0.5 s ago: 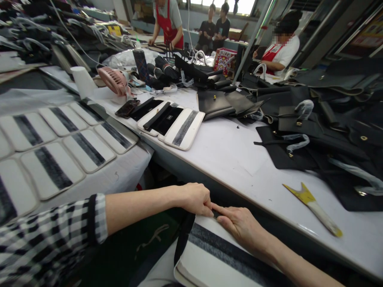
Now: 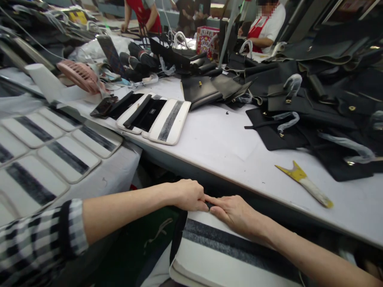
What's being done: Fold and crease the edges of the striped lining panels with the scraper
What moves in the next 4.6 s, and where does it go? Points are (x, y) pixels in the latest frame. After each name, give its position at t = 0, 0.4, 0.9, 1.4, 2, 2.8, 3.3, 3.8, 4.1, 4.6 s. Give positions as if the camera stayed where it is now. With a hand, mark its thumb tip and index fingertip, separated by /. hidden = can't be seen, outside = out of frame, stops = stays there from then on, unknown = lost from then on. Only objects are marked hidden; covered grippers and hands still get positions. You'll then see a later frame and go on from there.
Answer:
bag with white black-striped lining panel: (230, 249) (241, 245) (241, 246) (245, 251) (246, 252) (243, 255) (230, 252) (238, 250) (242, 251) (239, 246)
left hand: (207, 209)/(199, 211) (213, 211)/(210, 208) (216, 212)/(214, 207) (226, 214)/(218, 219) (222, 211)/(206, 219) (205, 202)/(201, 203) unknown
right hand: (213, 210)/(201, 196) (224, 216)/(211, 198) (228, 213)/(217, 203) (231, 215)/(219, 205) (256, 223)/(244, 214) (213, 215)/(202, 207) (207, 212)/(195, 207) (219, 212)/(207, 208) (248, 222)/(232, 211) (265, 226)/(250, 215)

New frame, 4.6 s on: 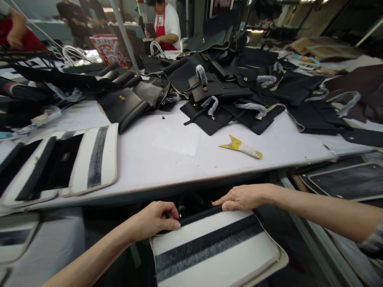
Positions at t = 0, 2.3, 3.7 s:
bag with white black-striped lining panel: (212, 246) (210, 255) (209, 259)
left hand: (180, 227)/(176, 224) (260, 261)/(258, 270) outside

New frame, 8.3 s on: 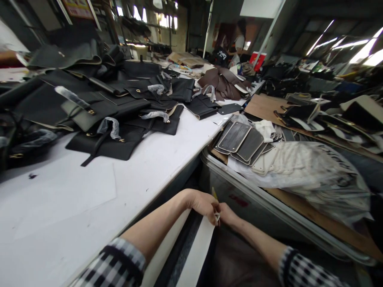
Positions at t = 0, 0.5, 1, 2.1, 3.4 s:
bag with white black-striped lining panel: (187, 247) (186, 244) (188, 241) (184, 241) (180, 258)
yellow forked scraper: (215, 195) (241, 224) (236, 225) (230, 233) (226, 217)
left hand: (215, 229)/(222, 219) (216, 226)/(224, 214) (221, 225)/(225, 212) (213, 220)/(219, 206) (183, 200)/(186, 207)
right hand: (210, 211)/(211, 212) (234, 221)/(236, 227) (226, 218)/(230, 226) (215, 219)/(227, 240) (216, 210)/(212, 217)

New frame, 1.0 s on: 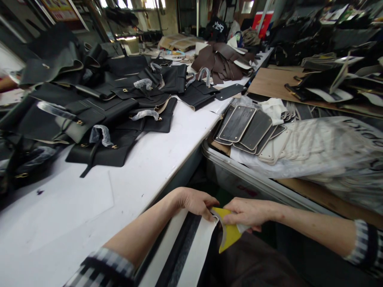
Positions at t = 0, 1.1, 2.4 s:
bag with white black-striped lining panel: (183, 249) (182, 247) (174, 268)
yellow forked scraper: (236, 228) (228, 238) (225, 220)
left hand: (217, 231)/(224, 213) (210, 224)/(219, 205) (174, 208)/(181, 211)
right hand: (224, 221)/(230, 228) (211, 224)/(227, 245) (212, 214)/(211, 219)

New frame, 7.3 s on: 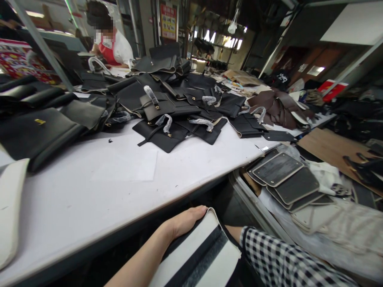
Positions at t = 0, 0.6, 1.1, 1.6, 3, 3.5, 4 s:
bag with white black-striped lining panel: (197, 259) (196, 258) (197, 259) (202, 253) (201, 254) (199, 257) (187, 276)
yellow forked scraper: hidden hidden (236, 223) (219, 201) (219, 205) (221, 210) (227, 228)
left hand: (208, 207)/(212, 220) (209, 213)/(207, 228) (210, 215)/(208, 223) (209, 217)/(206, 204) (207, 215)/(203, 219) (208, 215)/(204, 221) (208, 208)/(209, 220)

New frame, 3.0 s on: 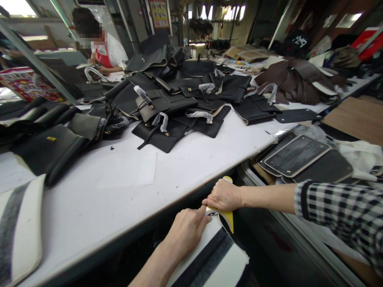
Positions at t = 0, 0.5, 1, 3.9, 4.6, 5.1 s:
bag with white black-striped lining panel: (203, 259) (200, 263) (188, 283) hidden outside outside
yellow forked scraper: (223, 205) (225, 210) (232, 230) outside outside outside
right hand: (204, 202)/(216, 204) (206, 203)/(218, 207) (213, 211)/(224, 220) outside outside outside

